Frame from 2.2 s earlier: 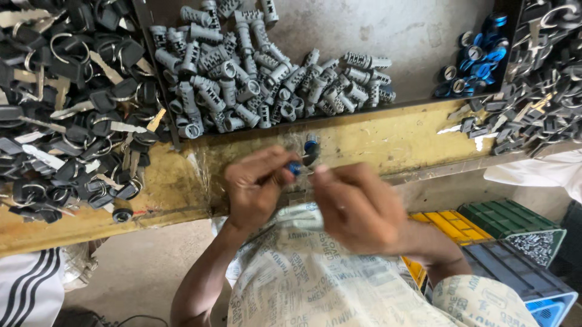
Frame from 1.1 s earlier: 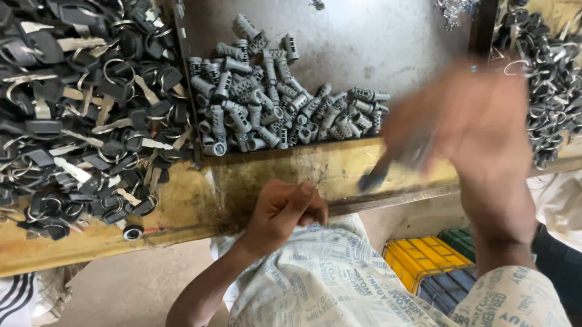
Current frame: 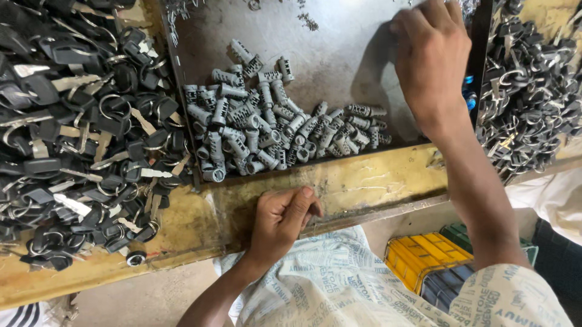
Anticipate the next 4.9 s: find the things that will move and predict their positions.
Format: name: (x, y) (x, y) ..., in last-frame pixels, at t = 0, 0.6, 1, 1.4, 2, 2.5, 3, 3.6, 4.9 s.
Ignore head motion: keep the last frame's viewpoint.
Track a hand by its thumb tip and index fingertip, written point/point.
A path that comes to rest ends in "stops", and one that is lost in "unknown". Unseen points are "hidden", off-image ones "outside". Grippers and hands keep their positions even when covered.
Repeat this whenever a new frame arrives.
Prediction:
tiny metal lock shutter: hidden hidden hidden (303, 193) (306, 200) (325, 199) (326, 192) hidden hidden
left hand: (309, 191)/(317, 216) (307, 201)/(309, 191) (304, 200)/(308, 202) (297, 195)/(302, 194) (301, 198)/(307, 195) (321, 196)/(321, 197) (322, 189)/(319, 192) (305, 183)/(307, 185) (300, 177)/(301, 179)
right hand: (403, 35)/(400, 28) (339, 213)/(320, 189) (334, 68)/(323, 56) (321, 56)/(314, 50) (343, 191)/(342, 195) (334, 197)/(330, 196) (332, 191)/(329, 188) unknown

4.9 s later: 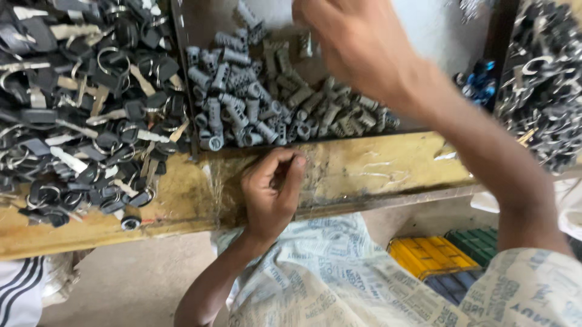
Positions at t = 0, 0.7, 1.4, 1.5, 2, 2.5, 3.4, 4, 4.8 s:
gray slotted lock cylinder: (306, 44) (306, 44) (306, 44) (306, 44) (306, 44) (306, 41) (330, 184) (322, 186) (324, 188)
tiny metal lock shutter: hidden (333, 180) (333, 185) (327, 177) (315, 188) (300, 170) (325, 184) hidden hidden
left hand: (302, 158)/(304, 161) (320, 176)/(329, 178) (320, 182)/(325, 185) (321, 182)/(324, 181) (308, 193)/(313, 193) (295, 173)/(303, 178) (316, 185)/(323, 195) (316, 181)/(311, 185) (319, 182)/(312, 190)
right hand: (313, 26)/(306, 19) (338, 181)/(354, 180) (338, 178)/(350, 164) (336, 178)/(342, 165) (324, 186)/(320, 179) (302, 54)/(298, 23) (339, 189)/(340, 164) (335, 189)/(335, 174) (337, 192)/(338, 176)

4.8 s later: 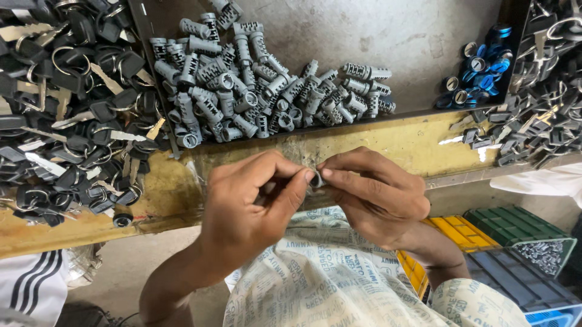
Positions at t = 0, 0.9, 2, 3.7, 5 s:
gray slotted lock cylinder: (316, 179) (314, 167) (314, 173) (297, 170) hidden
left hand: (307, 175)/(300, 183) (314, 165)/(313, 161) (314, 174)/(312, 168) (301, 168)/(301, 160) (325, 169)/(326, 159)
right hand: (329, 183)/(328, 168) (343, 160)/(351, 157) (400, 78)/(393, 80) outside (336, 162)/(335, 152)

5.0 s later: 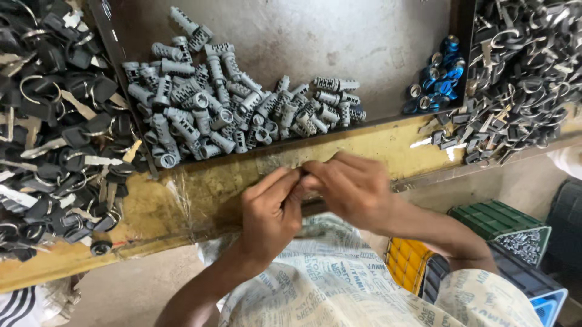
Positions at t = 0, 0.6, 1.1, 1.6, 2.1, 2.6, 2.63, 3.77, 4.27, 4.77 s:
tiny metal lock shutter: hidden hidden hidden (317, 198) (295, 186) (276, 175) (275, 176) (287, 186) (265, 175) (248, 167)
left hand: (306, 180)/(306, 170) (293, 175)/(287, 161) (290, 173)/(286, 166) (298, 196)/(308, 191) (285, 172)/(286, 169) (271, 173)/(275, 176) (269, 174)/(274, 178) (274, 181)/(277, 175) (241, 175)/(246, 169) (245, 174)/(250, 168)
right hand: (315, 173)/(314, 162) (419, 29)/(408, 19) (424, 24)/(417, 26) (321, 203)/(319, 197) (304, 23)/(294, 7) (296, 16)/(299, 10) (296, 16)/(298, 7) (293, 184)/(299, 164) unknown

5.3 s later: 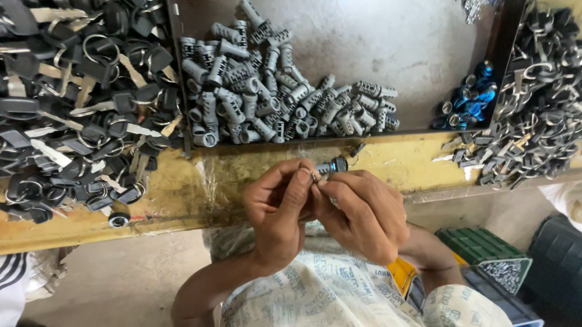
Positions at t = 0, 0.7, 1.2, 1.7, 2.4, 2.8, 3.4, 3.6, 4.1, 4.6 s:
gray slotted lock cylinder: (367, 89) (367, 89) (367, 89) (356, 128) (342, 180) (326, 181) (315, 189) (306, 179) (296, 181) (299, 177)
gray slotted lock cylinder: (388, 93) (388, 93) hidden hidden (424, 38) hidden hidden hidden (463, 38) (463, 38)
tiny metal lock shutter: (315, 178) (323, 178) (305, 170) (315, 171) (331, 174) hidden hidden hidden hidden hidden
left hand: (303, 180)/(314, 175) (314, 174)/(322, 171) (301, 176)/(309, 175) (299, 166)/(308, 174) (323, 177)/(328, 185) (313, 182)/(310, 188) (322, 199)/(312, 183) (305, 180)/(304, 173) (295, 178)/(297, 171) (297, 175)/(298, 168)
right hand: (320, 177)/(337, 177) (334, 176)/(341, 158) (371, 121)/(375, 98) (407, 64)/(396, 44) (341, 185)/(345, 163) (330, 184)/(335, 166) (320, 189)/(331, 182) (330, 188)/(341, 172) (440, 90)/(445, 90) (419, 83)/(428, 63)

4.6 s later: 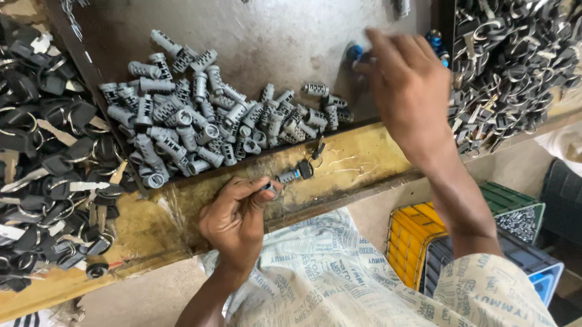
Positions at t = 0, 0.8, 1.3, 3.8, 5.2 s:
gray slotted lock cylinder: (269, 186) (280, 196) (288, 202) hidden hidden
blue metal lock cap: hidden (294, 237) (292, 198) hidden hidden
left hand: (267, 184)/(266, 178) (293, 237)/(286, 215) (292, 200)/(294, 189) (256, 178)/(265, 182) (272, 180)/(275, 179)
right hand: (372, 65)/(374, 44) (299, 250)/(301, 223) (311, 199)/(312, 180) (341, 2)/(336, 14) outside

